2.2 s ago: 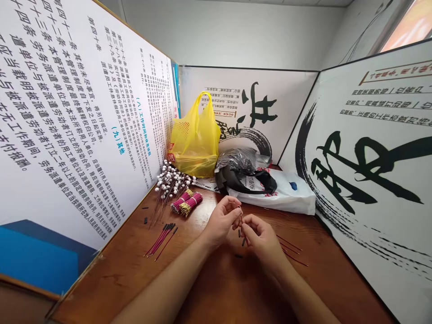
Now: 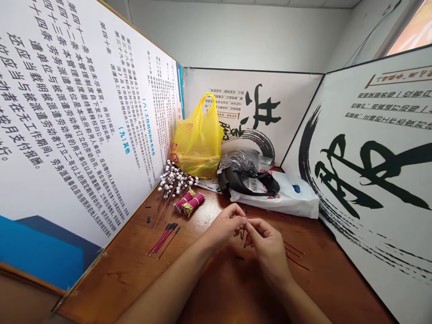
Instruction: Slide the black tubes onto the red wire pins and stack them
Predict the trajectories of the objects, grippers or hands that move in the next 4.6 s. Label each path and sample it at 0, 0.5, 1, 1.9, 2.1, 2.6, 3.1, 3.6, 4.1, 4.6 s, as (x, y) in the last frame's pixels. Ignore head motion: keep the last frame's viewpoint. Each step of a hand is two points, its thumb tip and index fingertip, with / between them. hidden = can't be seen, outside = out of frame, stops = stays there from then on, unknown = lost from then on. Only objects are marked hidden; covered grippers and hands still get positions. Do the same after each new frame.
red wire with gold pins: (245, 234) (228, 238) (220, 240) (230, 236) (230, 236) (230, 231) stops
black tube: hidden (227, 233) hidden hidden hidden hidden (232, 227) stops
left hand: (246, 221)/(242, 219) (228, 244)/(226, 249) (228, 246)/(222, 247) (224, 242)/(225, 242) (223, 243)/(224, 244) (231, 232)/(230, 239) (231, 229)/(233, 236) (231, 230)/(232, 237) (231, 232)/(233, 238) (230, 231)/(228, 239)
right hand: (244, 222)/(240, 227) (235, 227)/(236, 238) (239, 223)/(240, 231) (232, 228)/(231, 236) (233, 228)/(232, 234) (232, 229)/(231, 233) (233, 228)/(232, 226) (236, 228)/(235, 228) (235, 228)/(232, 229) (237, 227)/(233, 222)

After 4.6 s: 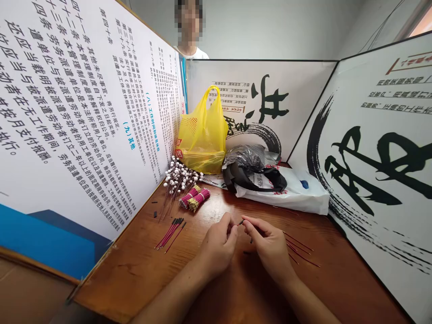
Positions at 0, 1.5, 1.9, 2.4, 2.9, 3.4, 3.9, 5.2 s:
red wire with gold pins: (238, 225) (165, 236) hidden hidden hidden hidden hidden hidden
black tube: (242, 221) (173, 222) hidden hidden hidden hidden hidden hidden
red wire with gold pins: hidden hidden hidden (269, 227) (270, 214) (251, 220) (245, 229) (253, 233)
left hand: (237, 227)/(234, 234) (161, 228)/(162, 234) (220, 234)/(220, 239) (246, 235)/(252, 231) (240, 231)/(243, 231) (246, 210)/(241, 211) (251, 210)/(244, 212) (255, 215)/(251, 209)
right hand: (244, 223)/(240, 218) (257, 218)/(250, 215) (277, 234)/(279, 236) (272, 229)/(273, 232) (270, 217)/(272, 220) (250, 219)/(249, 223) (248, 220)/(246, 224) (255, 219)/(251, 231)

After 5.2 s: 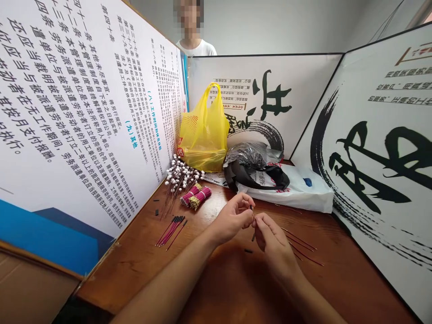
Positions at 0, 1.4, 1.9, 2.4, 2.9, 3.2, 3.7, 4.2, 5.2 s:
black tube: (252, 209) hidden hidden (253, 209) (257, 205) (250, 213) (246, 214) (249, 218) (252, 215)
left hand: (256, 213)/(252, 208) (259, 214)/(257, 210) (259, 213)/(255, 210) (257, 210)/(253, 207) (253, 221)/(253, 222) (252, 216)/(249, 209) (250, 213)/(246, 207) (251, 215)/(251, 212) (255, 218)/(251, 216)
right hand: (256, 217)/(252, 229) (255, 218)/(251, 227) (254, 218)/(251, 228) (249, 221)/(248, 230) (253, 217)/(250, 228) (247, 222)/(247, 232) (245, 225)/(244, 235) (248, 222)/(246, 231) (251, 221)/(248, 227)

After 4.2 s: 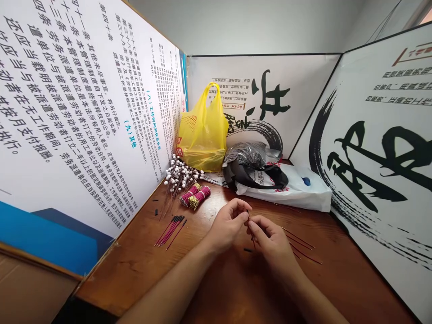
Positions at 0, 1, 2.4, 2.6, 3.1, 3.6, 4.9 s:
red wire with gold pins: (253, 238) (254, 235) (255, 220) (254, 220) (208, 224) (165, 233) hidden
black tube: (248, 217) (251, 215) (256, 207) (256, 206) (212, 211) (174, 219) hidden
left hand: (251, 214)/(250, 211) (254, 217)/(250, 216) (264, 228)/(258, 229) (263, 228)/(254, 229) (209, 229)/(205, 235) (160, 231)/(156, 237) (254, 237)/(254, 234)
right hand: (247, 221)/(246, 230) (251, 220)/(247, 226) (256, 215)/(250, 220) (255, 215)/(250, 219) (253, 216)/(244, 217) (253, 218)/(247, 220) (278, 230)/(279, 234)

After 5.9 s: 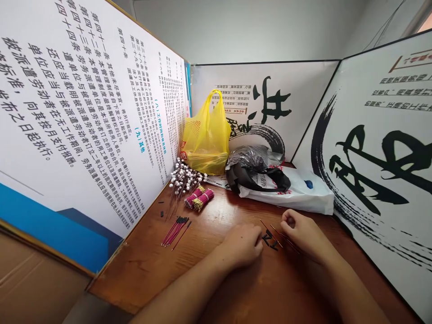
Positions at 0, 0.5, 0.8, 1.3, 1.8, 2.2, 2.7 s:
red wire with gold pins: (285, 220) (293, 211) (285, 209) (273, 211) (255, 218) stops
left hand: (260, 241)/(259, 243) (275, 242)/(273, 231) (271, 236)/(268, 234) (266, 228)/(265, 230) (251, 210)/(248, 215) (251, 213)/(250, 214) (251, 214)/(250, 215)
right hand: (283, 223)/(284, 226) (294, 215)/(295, 218) (287, 211)/(287, 214) (275, 211)/(273, 213) (253, 213)/(251, 215) stops

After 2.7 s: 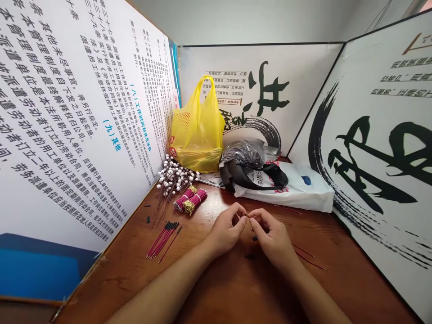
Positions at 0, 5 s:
left hand: (247, 218)/(246, 219) (258, 283)/(257, 284)
right hand: (249, 218)/(247, 220) (289, 228)/(278, 228)

